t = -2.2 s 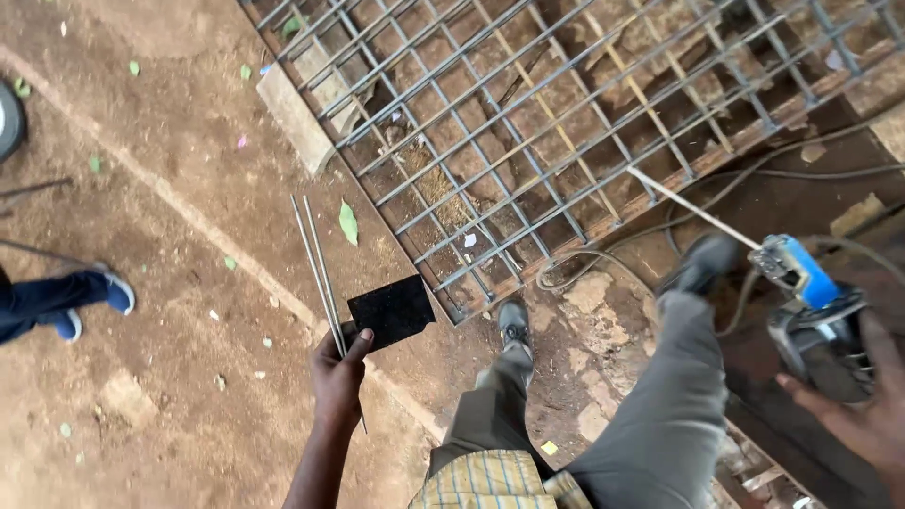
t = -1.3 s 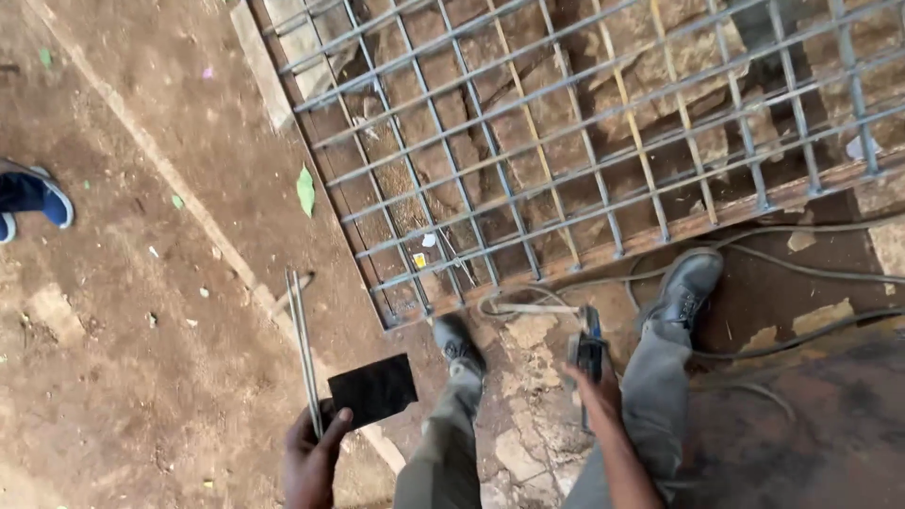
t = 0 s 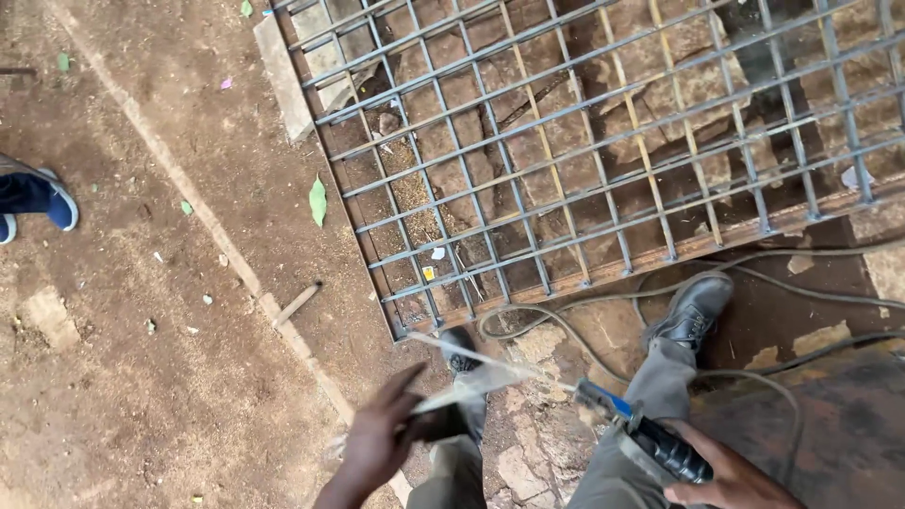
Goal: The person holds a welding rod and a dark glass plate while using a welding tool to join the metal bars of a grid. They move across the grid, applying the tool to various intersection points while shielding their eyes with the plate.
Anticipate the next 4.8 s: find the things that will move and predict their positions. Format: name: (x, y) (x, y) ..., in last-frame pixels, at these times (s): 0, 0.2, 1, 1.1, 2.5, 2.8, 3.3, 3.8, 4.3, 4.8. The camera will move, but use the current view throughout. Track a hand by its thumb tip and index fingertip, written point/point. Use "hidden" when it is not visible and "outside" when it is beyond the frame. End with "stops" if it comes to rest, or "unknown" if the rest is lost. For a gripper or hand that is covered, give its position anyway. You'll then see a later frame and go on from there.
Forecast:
dark welding glass plate: (441, 420) (467, 399) (456, 394) (457, 395) (500, 345) (499, 355) (449, 352) (428, 306) stops
bunch of spare welding rods: (424, 406) (469, 386) (463, 378) (460, 376) (494, 326) (502, 324) (412, 343) (378, 288) (391, 271) (386, 272)
black and blue electrode holder with cable: (648, 436) (639, 439) (602, 394) (601, 393) hidden hidden hidden (600, 397) (567, 404) (564, 402)
single welding rod: hidden hidden hidden hidden hidden hidden hidden (538, 310) (519, 320) (520, 319)
left hand: (423, 410)/(420, 393) (450, 391)/(448, 381) (445, 390)/(450, 374) (442, 388)/(448, 371) (495, 332)/(493, 326) (493, 342)/(491, 335) (437, 359)/(434, 359) (413, 322)/(404, 316) stops
right hand: (664, 480)/(658, 424) (688, 483)/(656, 425) (598, 440)/(602, 402) (599, 438)/(602, 400) unknown

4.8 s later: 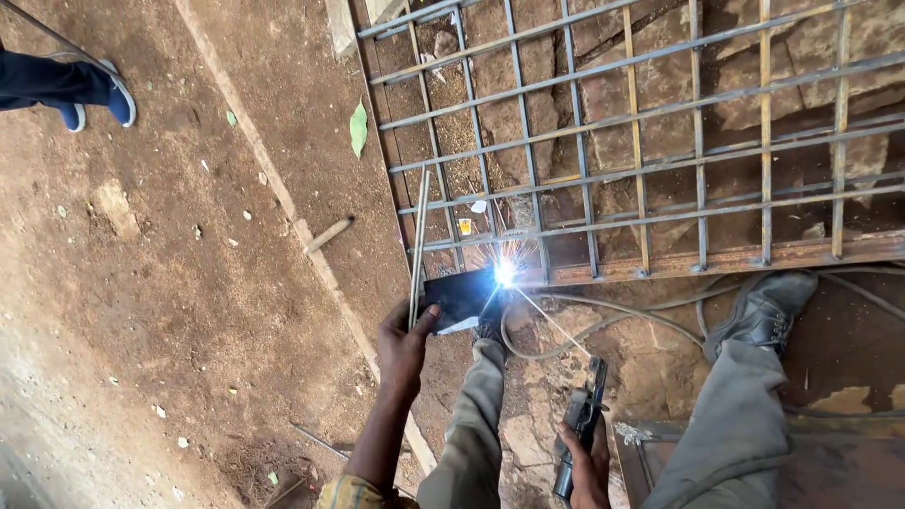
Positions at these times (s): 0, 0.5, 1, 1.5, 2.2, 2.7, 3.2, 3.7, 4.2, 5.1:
dark welding glass plate: (461, 298) (465, 298) (457, 299) (456, 299) (492, 331) (494, 318) (466, 310) (463, 310) (462, 310) (482, 325)
bunch of spare welding rods: (419, 252) (424, 251) (417, 248) (416, 249) (470, 280) (467, 276) (437, 273) (430, 272) (433, 272) (458, 285)
black and blue electrode holder with cable: (581, 421) (554, 406) (569, 420) (569, 423) (567, 429) (568, 429) (568, 424) (569, 424) (569, 413) (569, 388)
single welding rod: (553, 322) (524, 322) (546, 322) (542, 323) (542, 327) (545, 332) (540, 324) (542, 326) (539, 320) (527, 316)
left hand: (436, 309)/(432, 303) (440, 310)/(432, 300) (434, 309)/(430, 302) (433, 308)/(427, 303) (467, 333)/(469, 321) (474, 325)/(475, 314) (446, 318)/(443, 310) (441, 317)/(439, 310) (442, 319)/(435, 310) (462, 334)/(463, 320)
right hand: (563, 427)/(582, 407) (529, 443)/(573, 406) (545, 432)/(572, 404) (551, 432)/(572, 412) (549, 436)/(575, 419) (551, 436)/(581, 421) (546, 438)/(578, 414) (546, 434)/(583, 416) (545, 424)/(583, 403) (541, 411)/(589, 377)

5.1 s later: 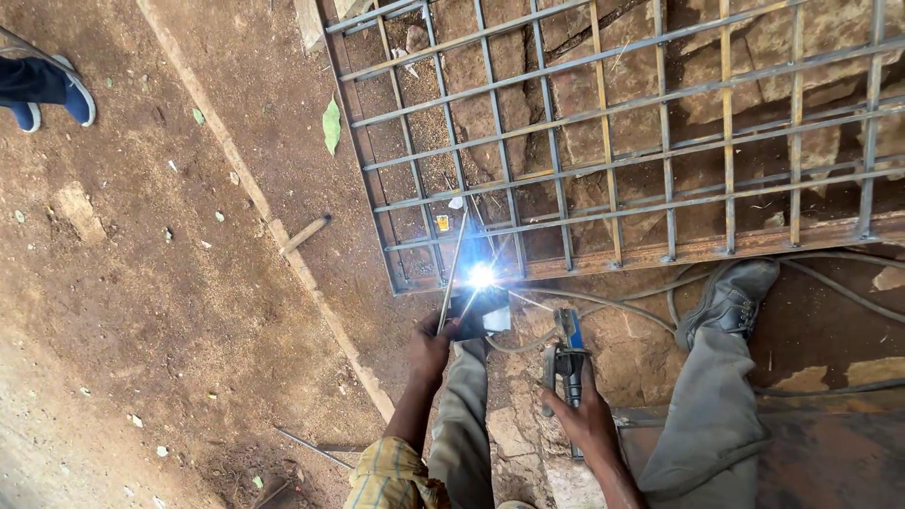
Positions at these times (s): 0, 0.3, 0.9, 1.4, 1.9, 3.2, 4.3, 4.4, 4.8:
dark welding glass plate: (479, 311) (488, 319) (469, 301) (473, 304) (478, 306) (507, 320) stops
bunch of spare welding rods: (452, 271) (463, 277) (438, 264) (444, 265) (450, 266) (486, 275) stops
black and blue electrode holder with cable: (570, 368) (576, 382) (604, 413) (596, 415) (591, 416) (587, 416) (589, 405) stops
single welding rod: (525, 298) (535, 311) (573, 312) (568, 321) stops
left hand: (460, 321)/(460, 307) (468, 326)/(466, 313) (449, 311)/(445, 303) (453, 314)/(448, 305) (457, 314)/(452, 307) (486, 323)/(488, 313) stops
right hand: (543, 392)/(590, 356) (555, 392)/(571, 372) (595, 414)/(614, 400) (590, 411)/(598, 399) (585, 412)/(591, 402) (577, 418)/(586, 406) (572, 412)/(596, 395) (569, 412)/(598, 396) (567, 408)/(593, 387)

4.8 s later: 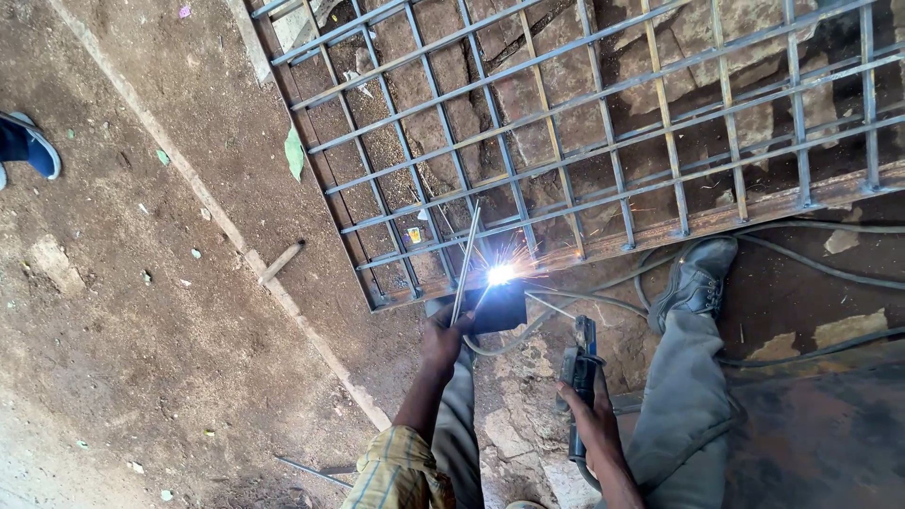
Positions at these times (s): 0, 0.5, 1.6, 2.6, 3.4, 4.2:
dark welding glass plate: (495, 310) (503, 303) (491, 301) (538, 300) stops
bunch of spare welding rods: (465, 267) (471, 261) (459, 259) (513, 254) (515, 254) (522, 248)
black and blue electrode holder with cable: (581, 379) (579, 377) (609, 389) (607, 384) stops
single welding rod: (547, 304) (548, 303) (585, 301) stops
left hand: (472, 315)/(473, 305) (480, 310)/(479, 298) (469, 308)/(467, 301) (514, 305)/(513, 297) (519, 303)/(506, 296) (522, 302)/(520, 289)
right hand: (560, 389)/(586, 364) (559, 388)/(591, 364) (601, 385)/(621, 372) (597, 382)/(614, 367) stops

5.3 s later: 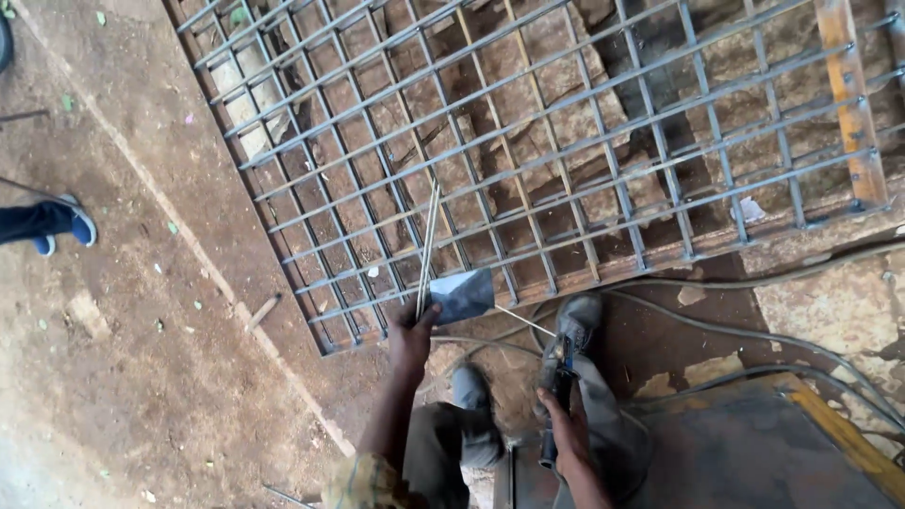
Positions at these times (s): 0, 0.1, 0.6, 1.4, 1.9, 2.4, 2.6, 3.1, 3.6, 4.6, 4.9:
dark welding glass plate: (462, 296) (465, 304) (461, 312) (462, 319) (469, 330) (489, 338) (486, 338) (457, 327) (455, 340) (479, 331) (476, 326)
bunch of spare welding rods: (427, 252) (433, 263) (429, 270) (429, 279) (439, 291) (460, 296) (457, 297) (420, 295) (418, 309) (447, 307) (437, 293)
black and blue electrode holder with cable: (557, 389) (563, 393) (554, 392) (561, 390) (564, 387) (563, 382) (566, 380) (586, 345) (580, 307) (556, 349) (580, 378)
single welding rod: (525, 321) (531, 323) (526, 325) (531, 322) (530, 318) (527, 316) (527, 316) (532, 301) (526, 292) (510, 302) (539, 300)
left hand: (439, 304)/(434, 295) (442, 314)/(437, 305) (439, 323)/(437, 319) (440, 327)/(437, 323) (447, 338)/(450, 330) (466, 346)/(467, 335) (464, 346)/(468, 338) (437, 340)/(433, 332) (436, 349)/(434, 342) (461, 342)/(461, 336) (455, 338)/(454, 332)
right hand: (541, 389)/(560, 380) (547, 392)/(571, 379) (539, 393)/(560, 396) (550, 390)/(556, 384) (553, 388)/(579, 371) (548, 388)/(579, 368) (550, 387)/(583, 366) (569, 353)/(586, 328) (564, 315)/(580, 293) (545, 348)/(547, 347) (572, 371)/(582, 363)

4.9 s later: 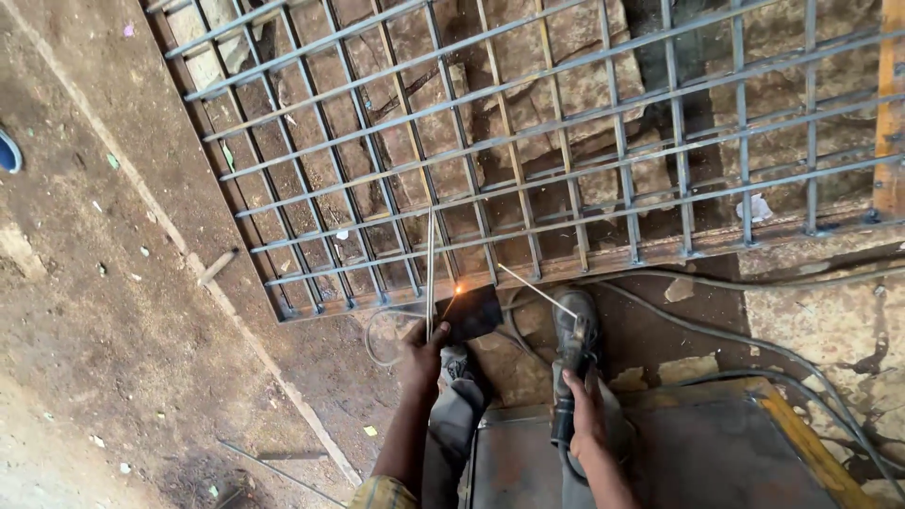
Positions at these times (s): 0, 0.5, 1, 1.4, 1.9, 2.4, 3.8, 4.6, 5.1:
dark welding glass plate: (470, 314) (465, 311) (474, 309) (484, 315) (501, 323) (467, 311) (505, 321) (501, 313) (505, 313)
bunch of spare welding rods: (431, 276) (426, 270) (439, 269) (450, 273) (472, 278) (431, 276) (475, 276) (470, 270) (477, 269)
black and blue electrode holder with cable: (571, 375) (575, 378) (570, 377) (569, 373) (568, 368) (581, 344) (578, 334) (608, 370) (610, 367)
single welding rod: (537, 291) (552, 306) (546, 302) (542, 301) (536, 296) (537, 291) (536, 286) (584, 298) (585, 296)
left hand: (447, 325)/(446, 318) (442, 322)/(438, 313) (451, 319)/(447, 310) (459, 323)/(456, 313) (476, 330)/(476, 319) (446, 325)/(445, 317) (481, 327)/(479, 314) (478, 322)/(475, 313) (485, 320)/(479, 311)
right hand: (564, 369)/(573, 358) (570, 371)/(578, 362) (563, 373)/(574, 360) (559, 373)/(583, 354) (555, 372)/(588, 350) (561, 356)/(592, 329) (567, 332)/(573, 318) (603, 370)/(609, 365) (599, 373)/(617, 353)

